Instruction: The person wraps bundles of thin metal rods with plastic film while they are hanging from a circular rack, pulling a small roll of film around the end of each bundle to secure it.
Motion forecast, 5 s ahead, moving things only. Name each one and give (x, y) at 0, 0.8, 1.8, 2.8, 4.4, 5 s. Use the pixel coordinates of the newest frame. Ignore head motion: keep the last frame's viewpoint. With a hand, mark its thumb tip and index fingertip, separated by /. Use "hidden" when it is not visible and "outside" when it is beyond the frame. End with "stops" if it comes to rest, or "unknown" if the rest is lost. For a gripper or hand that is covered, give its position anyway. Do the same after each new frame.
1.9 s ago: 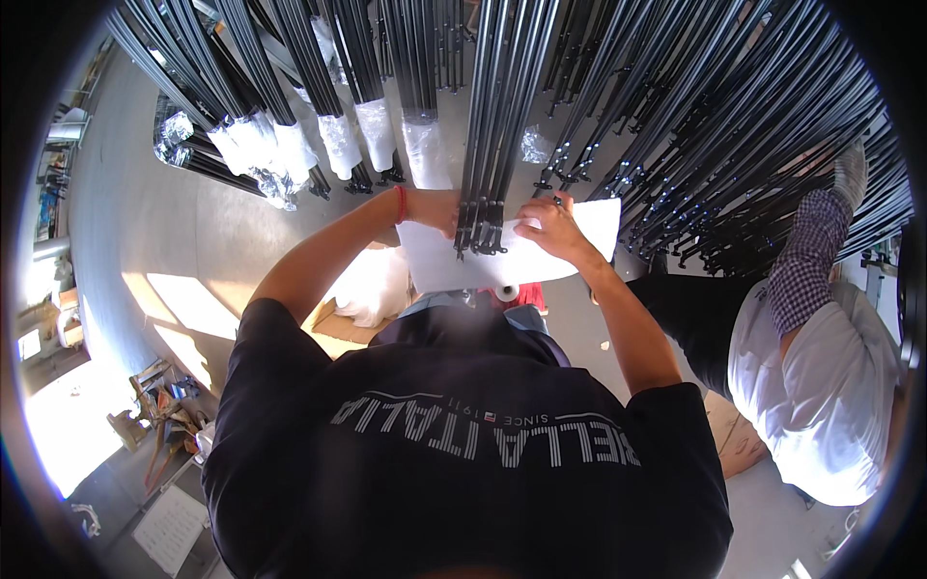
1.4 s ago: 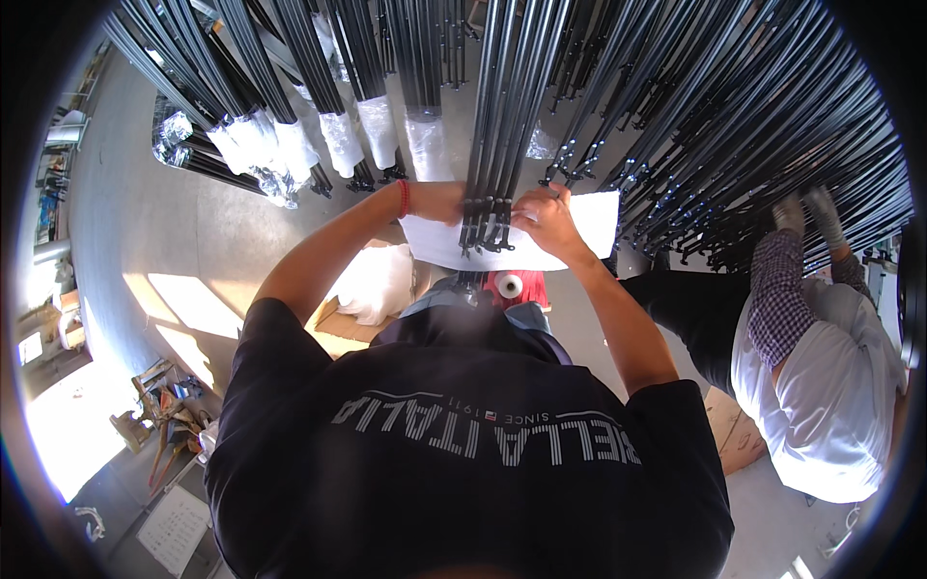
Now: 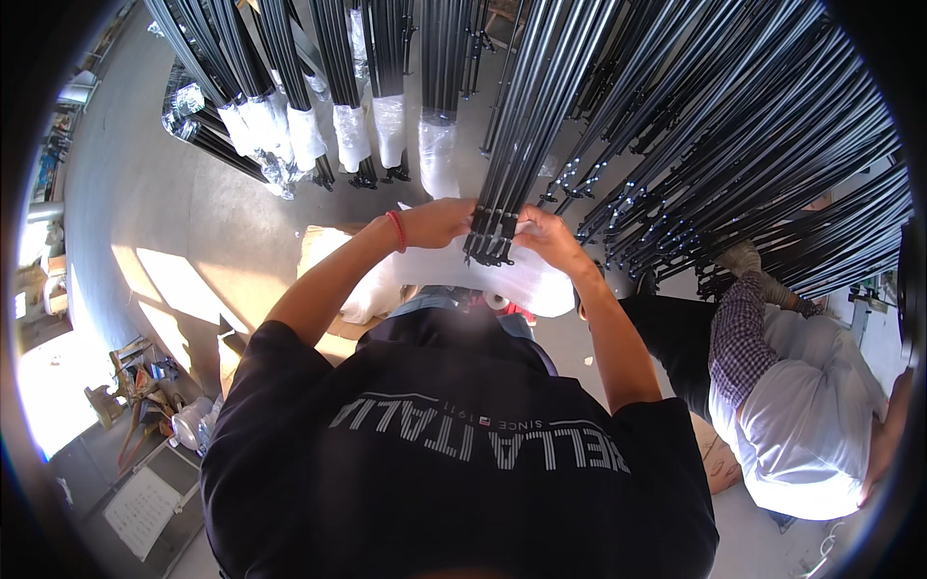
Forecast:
bundle of black metal rods: (523, 130) (519, 122) (532, 127) (482, 14) (539, 137) (532, 141)
white foam sheet: (478, 274) (488, 276) (517, 280) (522, 230) (540, 267) (530, 253)
left hand: (470, 231)/(484, 213) (469, 221)/(460, 222) (499, 241)/(509, 220) (484, 217)/(492, 201) (492, 242)/(522, 228) (487, 250)/(522, 229)
right hand: (515, 239)/(514, 226) (500, 237)/(521, 232) (525, 243)/(527, 236) (773, 435)/(785, 408) (543, 226)/(545, 227) (532, 253)/(540, 236)

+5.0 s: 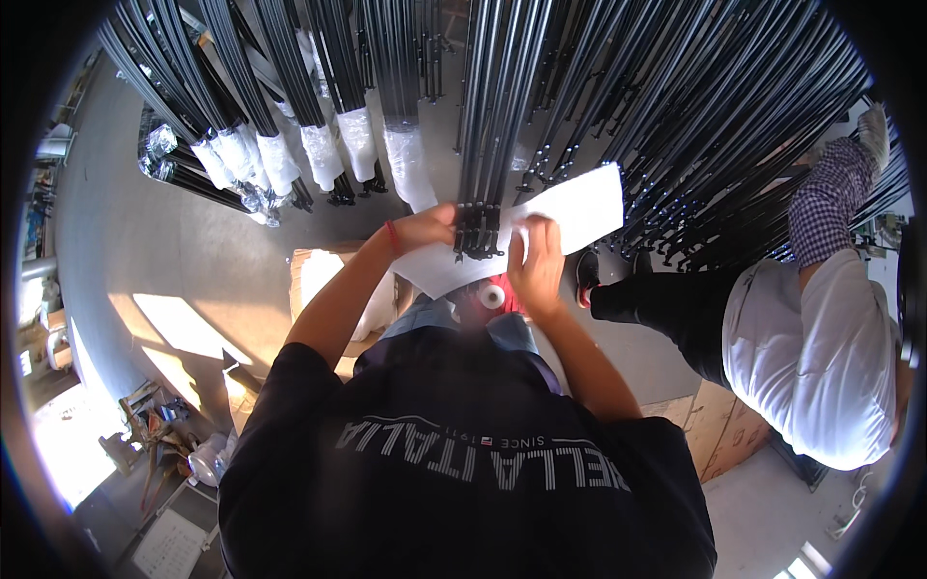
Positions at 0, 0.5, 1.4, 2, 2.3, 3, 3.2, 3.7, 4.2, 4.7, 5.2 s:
bundle of black metal rods: (490, 127) (496, 125) (491, 124) (494, 104) (505, 103) (500, 91) (497, 86) (491, 85) (498, 86) (489, 104) (483, 113)
white foam sheet: (505, 240) (457, 267) (444, 273) (455, 250) (469, 261) (499, 250) (496, 249) (504, 222) (437, 264) (428, 197) (428, 197)
left hand: (461, 244)/(495, 218) (466, 243)/(493, 223) (454, 249)/(490, 215) (441, 225)/(479, 202) (455, 222)/(481, 197) (490, 212)/(492, 201) (488, 213)/(490, 202) (469, 230)/(489, 204) (459, 225)/(483, 180) (410, 250)/(397, 232) (426, 243)/(428, 238)
right hand: (508, 240)/(512, 221) (485, 239)/(488, 212) (505, 215)/(486, 200) (506, 219)/(505, 213) (508, 212)/(510, 208) (505, 210)/(505, 212) (507, 211)/(505, 212) (517, 236)/(524, 216) (470, 227)/(470, 206) (465, 220)/(457, 195) (465, 214)/(457, 197)

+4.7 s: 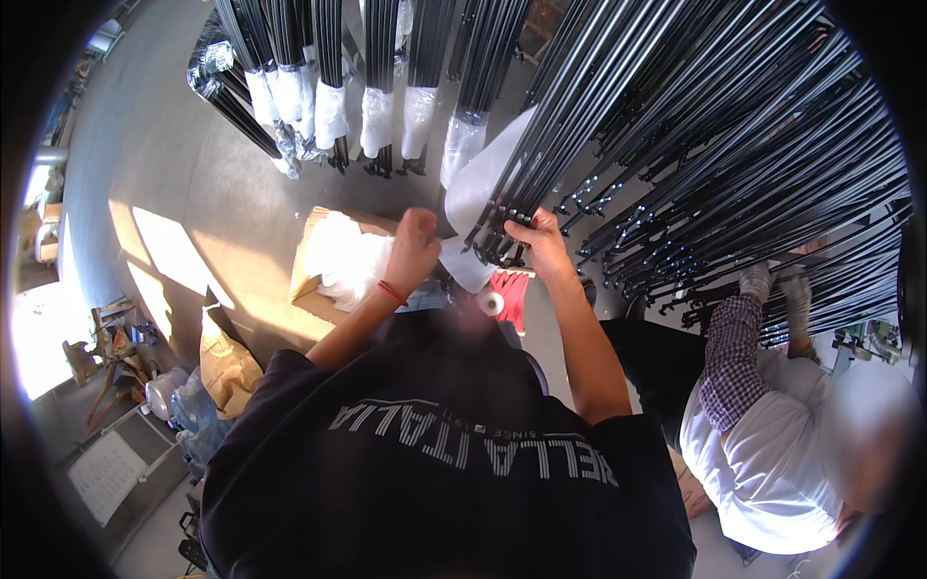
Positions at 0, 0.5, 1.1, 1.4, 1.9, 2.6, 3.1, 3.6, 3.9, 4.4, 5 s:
bundle of black metal rods: (556, 127) (549, 134) (546, 123) (547, 112) (552, 113) (549, 109) (559, 119) (558, 134) stops
white foam sheet: (475, 195) (473, 195) (461, 204) (460, 198) (457, 247) (512, 258) (491, 267) (493, 282) (493, 285) (501, 292) (510, 289)
left hand: (441, 240)/(433, 219) (458, 237)/(460, 232) (457, 206)/(459, 212) (451, 206)/(453, 213) (464, 233)/(459, 228) (458, 210)/(453, 209) (470, 227)/(478, 214) (478, 240)/(483, 225) (480, 244)/(484, 225) (491, 240)/(496, 215) (501, 245)/(495, 208)
right hand: (505, 226)/(502, 201) (506, 221)/(503, 203) (517, 228)/(518, 177) (522, 224)/(516, 173) (530, 240)/(529, 233) (516, 233)/(507, 220) (530, 248)/(520, 240) (526, 262)/(513, 239) (524, 265)/(512, 238) (516, 263)/(510, 224) (516, 260)/(509, 229)

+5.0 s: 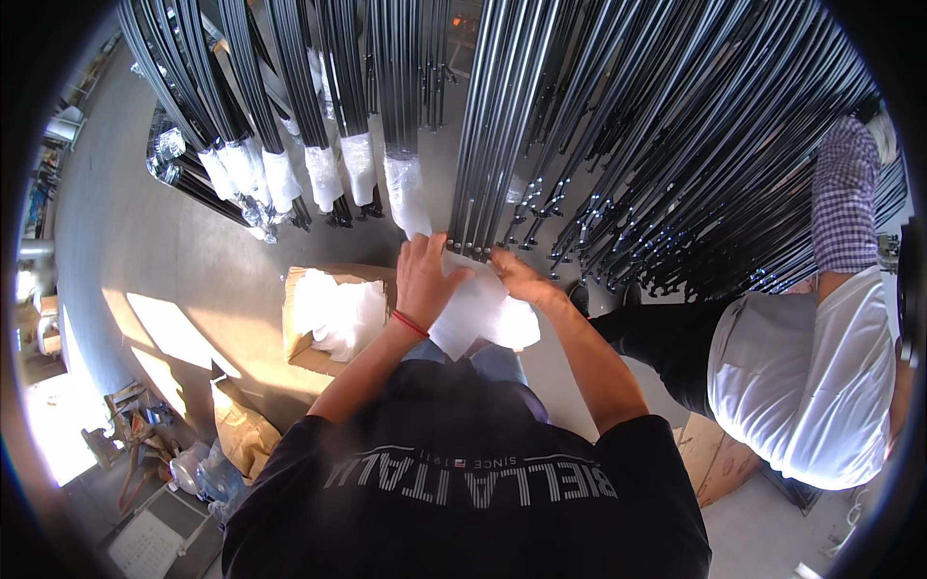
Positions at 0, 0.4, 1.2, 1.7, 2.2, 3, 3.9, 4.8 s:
bundle of black metal rods: (490, 145) (490, 138) (490, 138) (491, 132) (492, 131) (478, 149) (479, 159) (452, 160)
white foam sheet: (478, 307) (484, 305) (476, 294) (473, 292) (468, 285) (464, 293) (471, 278) (461, 273)
left hand: (458, 266)/(443, 232) (473, 270)/(481, 250) (474, 269)/(478, 254) (476, 268)/(480, 252) (472, 253)/(433, 209) (455, 271)/(439, 255) (476, 262)/(481, 238) (471, 265)/(474, 235)
right hand: (479, 278)/(466, 249) (501, 278)/(488, 249) (510, 233)/(505, 221) (486, 212)/(466, 207) (473, 270)/(457, 225) (468, 267)/(448, 231) (483, 251)/(477, 220) (479, 251)/(454, 253)

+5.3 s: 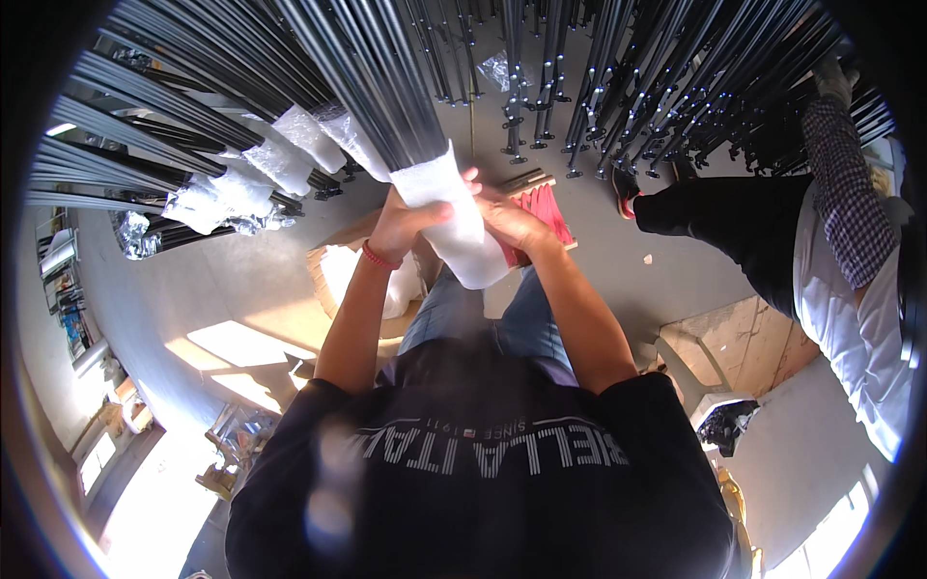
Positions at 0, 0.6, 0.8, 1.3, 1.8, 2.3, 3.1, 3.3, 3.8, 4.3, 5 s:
bundle of black metal rods: (384, 98) (324, 121) (303, 101) (384, 106) (397, 47) (391, 39) (417, 24) (406, 22) (399, 7) (394, 7) outside
white foam sheet: (450, 217) (417, 196) (432, 189) (437, 205) (456, 213) (461, 216) (477, 210) (477, 207) (477, 191) (471, 187) (470, 181)
roll of plastic film: hidden (522, 231) (524, 229) (555, 211) (527, 204) (516, 203) (535, 203) (530, 201) (511, 185) (515, 170) (514, 183)
left hand: (450, 209)/(462, 173) (406, 205)/(396, 163) (410, 200)/(405, 152) (397, 192)/(391, 155) (458, 211)/(463, 181) (472, 204)/(474, 189) (486, 200)/(491, 185) (489, 201)/(493, 185) (480, 176)/(478, 165) (475, 172)/(478, 154) (473, 167)/(469, 158)
right hand: (463, 197)/(445, 190) (511, 231)/(534, 222) (511, 232)/(535, 221) (589, 235)/(546, 207) (561, 246)/(541, 178) (542, 246)/(534, 174) (524, 249)/(580, 168) (521, 245)/(578, 166) (503, 236)/(558, 150) (506, 218)/(561, 141) (523, 224)/(556, 153)

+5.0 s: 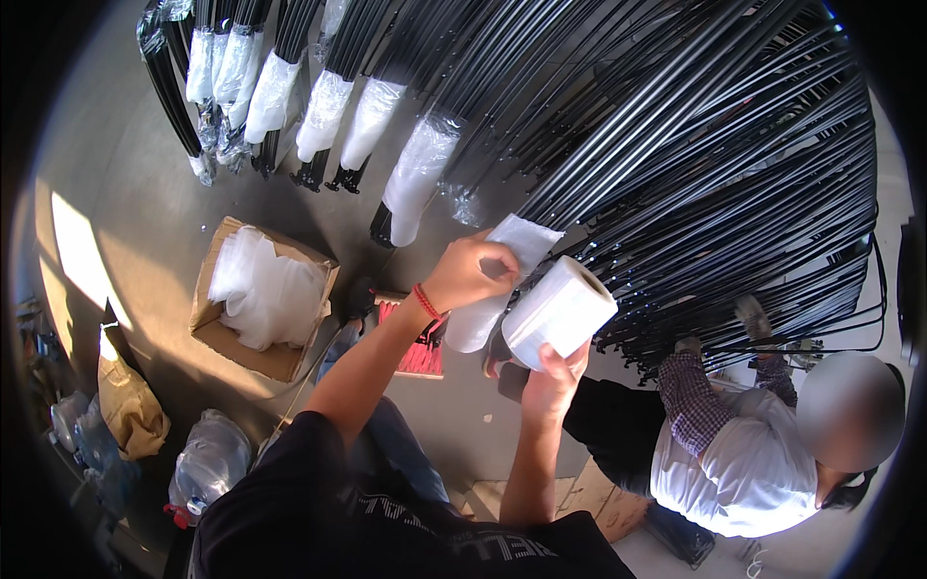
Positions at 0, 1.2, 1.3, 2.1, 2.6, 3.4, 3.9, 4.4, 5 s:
bundle of black metal rods: (608, 142) (613, 152) (613, 153) (615, 183) (616, 188) (624, 202) (623, 194) (617, 207) (601, 204)
white foam sheet: (494, 287) (489, 291) (488, 294) (492, 310) (507, 316) (504, 332) (498, 330) (497, 335) (485, 328)
roll of plastic film: (558, 314) (543, 309) (543, 310) (551, 320) (610, 309) (585, 277) (572, 276) (553, 264) (536, 254)
left hand: (509, 280)/(512, 271) (502, 295)/(503, 284) (501, 293)/(503, 283) (496, 286)/(490, 282) (498, 284)/(496, 285) (504, 270)/(501, 276) (502, 270)/(488, 216) (492, 278)/(509, 241) (487, 268)/(505, 246)
right hand: (550, 347)/(574, 309) (538, 362)/(562, 319) (531, 361)/(563, 318) (548, 346)/(576, 293) (575, 311)/(650, 297) (576, 266)/(598, 246) (566, 265)/(575, 243) (565, 266)/(571, 245) (552, 262)/(563, 240)

